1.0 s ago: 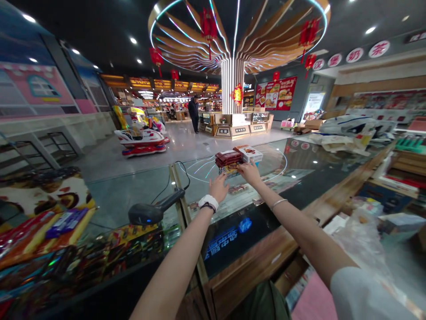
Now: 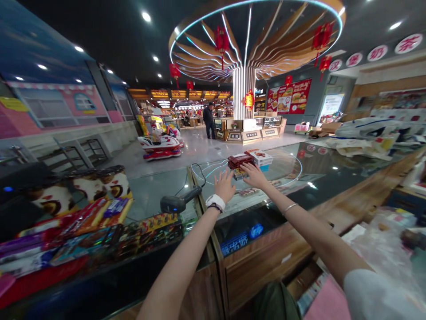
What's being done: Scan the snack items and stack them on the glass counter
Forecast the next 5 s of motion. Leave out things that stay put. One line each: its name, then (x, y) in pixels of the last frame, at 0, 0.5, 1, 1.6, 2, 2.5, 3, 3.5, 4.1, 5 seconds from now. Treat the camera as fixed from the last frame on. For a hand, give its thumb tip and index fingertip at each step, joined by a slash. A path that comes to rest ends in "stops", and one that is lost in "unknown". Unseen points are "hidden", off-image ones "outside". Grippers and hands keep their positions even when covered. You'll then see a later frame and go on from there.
blue snack box: (87, 244) (87, 244) (87, 244) (87, 244) (87, 244) (98, 255) (96, 248) (134, 208) (179, 189) (171, 191)
left hand: (233, 186)/(233, 171) (205, 201)/(204, 183) (148, 238)/(148, 218) (75, 271)/(78, 244) (92, 266)/(86, 241) (95, 263)/(93, 247) (90, 259)/(91, 241) (120, 223)/(126, 204) (163, 200)/(173, 190) (158, 200)/(162, 191)
right hand: (244, 178)/(239, 166) (215, 193)/(208, 177) (163, 230)/(151, 209) (113, 254)/(100, 230) (108, 264)/(104, 234) (116, 258)/(120, 234) (121, 240)/(112, 229) (157, 207)/(148, 196) (194, 192)/(187, 183) (190, 192)/(183, 188)

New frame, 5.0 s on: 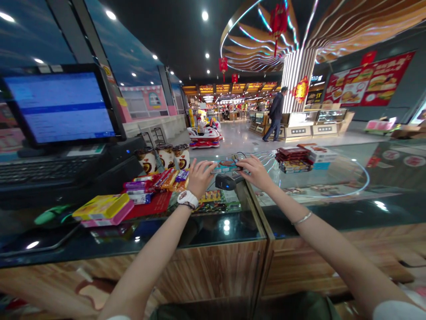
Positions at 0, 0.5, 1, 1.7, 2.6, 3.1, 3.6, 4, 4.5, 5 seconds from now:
black handheld barcode scanner: (228, 182) (228, 182) (228, 182) (230, 181) (243, 166) (234, 175) (234, 175) (233, 174) (237, 181) (237, 186)
blue snack box: (226, 165) (227, 168) (217, 165) (210, 163) (214, 165) (211, 168) (211, 169) (211, 168) (215, 167) (218, 168)
left hand: (214, 172)/(217, 165) (214, 171)/(217, 167) (207, 169)/(208, 165) (200, 168)/(201, 164) (204, 170)/(205, 166) (204, 172)/(206, 169) stops
right hand: (240, 170)/(235, 166) (243, 168)/(238, 165) (241, 181)/(232, 174) (240, 185)/(234, 177) (249, 175)/(242, 167) (242, 184)/(238, 174) (241, 183)/(239, 174) (241, 184)/(239, 174) (245, 189)/(239, 178) (250, 190)/(241, 183)

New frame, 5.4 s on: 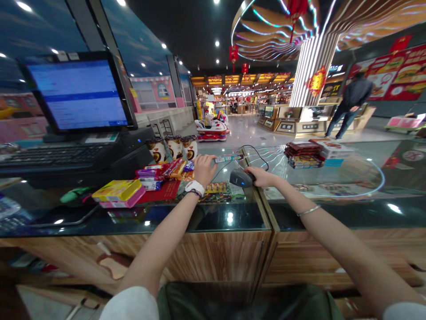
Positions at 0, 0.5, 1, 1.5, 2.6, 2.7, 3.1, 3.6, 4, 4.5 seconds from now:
blue snack box: (228, 158) (232, 159) (239, 156) (282, 146) (307, 152) (307, 154) (306, 154) (305, 155) (306, 160) (306, 160)
left hand: (215, 163)/(217, 160) (219, 163)/(220, 160) (227, 160)/(230, 155) (268, 158)/(273, 151) (300, 167)/(301, 158) (299, 167)/(300, 158) (298, 169)/(298, 158) (298, 171)/(297, 157) (298, 171)/(297, 156) (282, 174)/(285, 155)
right hand: (256, 182)/(244, 175) (248, 164)/(243, 153) (252, 159)/(248, 153) (298, 155)/(293, 149) (319, 160)/(313, 151) (317, 162)/(313, 152) (316, 164)/(313, 151) (314, 167)/(311, 151) (311, 164)/(313, 146) (291, 171)/(288, 153)

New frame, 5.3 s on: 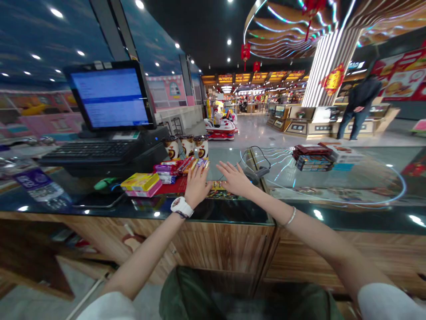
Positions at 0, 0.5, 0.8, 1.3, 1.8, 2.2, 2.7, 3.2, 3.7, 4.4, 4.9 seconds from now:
yellow snack box: (140, 181) (140, 181) (142, 186) (144, 187) (149, 184) (176, 172) (210, 159) (239, 152) (243, 157) (237, 157) (236, 158)
left hand: (209, 181)/(210, 168) (156, 185)/(152, 176) (134, 190)/(128, 182) (138, 200)/(133, 185) (140, 196)/(138, 182) (165, 180)/(166, 169) (201, 163)/(203, 155) (232, 156)/(234, 148) (235, 162)/(237, 154) (231, 161)/(232, 154) (229, 162)/(231, 155)
right hand: (222, 183)/(215, 167) (176, 192)/(174, 174) (149, 204)/(151, 183) (149, 213)/(146, 188) (152, 209)/(147, 185) (183, 191)/(178, 168) (222, 179)/(215, 159) (248, 157)/(244, 147) (250, 160)/(245, 154) (264, 178)/(249, 166) (261, 178)/(248, 172)

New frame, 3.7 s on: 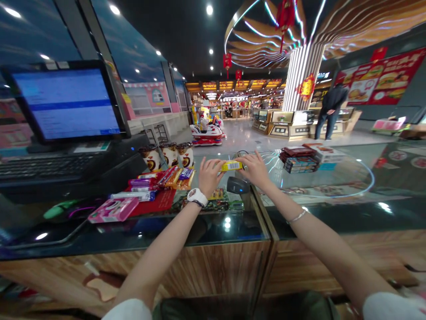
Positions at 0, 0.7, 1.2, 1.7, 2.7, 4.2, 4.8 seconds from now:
black handheld barcode scanner: (239, 185) (240, 184) (239, 184) (252, 164) (243, 170) (229, 191) (229, 186)
yellow snack box: (231, 165) (225, 165) (225, 166) (222, 165) (217, 166) (219, 166) (225, 164)
left hand: (223, 171)/(225, 162) (218, 170)/(219, 162) (217, 171)/(219, 163) (215, 171)/(217, 163) (210, 171)/(212, 163) (212, 170)/(214, 162) (216, 169)/(218, 161)
right hand: (239, 167)/(234, 162) (255, 186)/(239, 174) (252, 186)/(238, 180) (251, 172)/(246, 161) (247, 178)/(246, 172) (241, 191)/(226, 186) (240, 175)/(234, 164)

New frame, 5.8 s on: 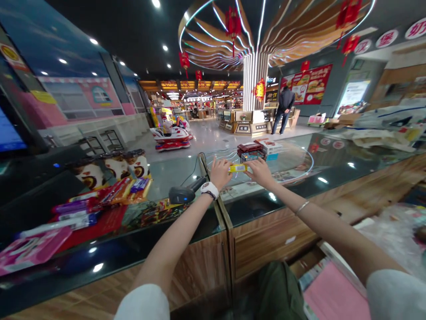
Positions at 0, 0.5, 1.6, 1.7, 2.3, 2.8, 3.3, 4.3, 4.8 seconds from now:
yellow snack box: (238, 168) (236, 171) (230, 168) (230, 166) (227, 158) (232, 157) (232, 160) stops
left hand: (230, 172)/(233, 166) (229, 177)/(232, 171) (234, 181)/(233, 173) (232, 180)/(232, 171) (226, 171)/(229, 163) (228, 170)/(234, 162) (228, 170)/(228, 161) (158, 212)/(156, 198) (64, 254)/(61, 241)
right hand: (245, 171)/(243, 166) (244, 174)/(242, 170) (240, 179)/(236, 170) (239, 177)/(235, 168) (237, 168)/(233, 160) (238, 168)/(233, 160) (237, 168)/(233, 159) (176, 214)/(171, 193) (98, 263)/(93, 233)

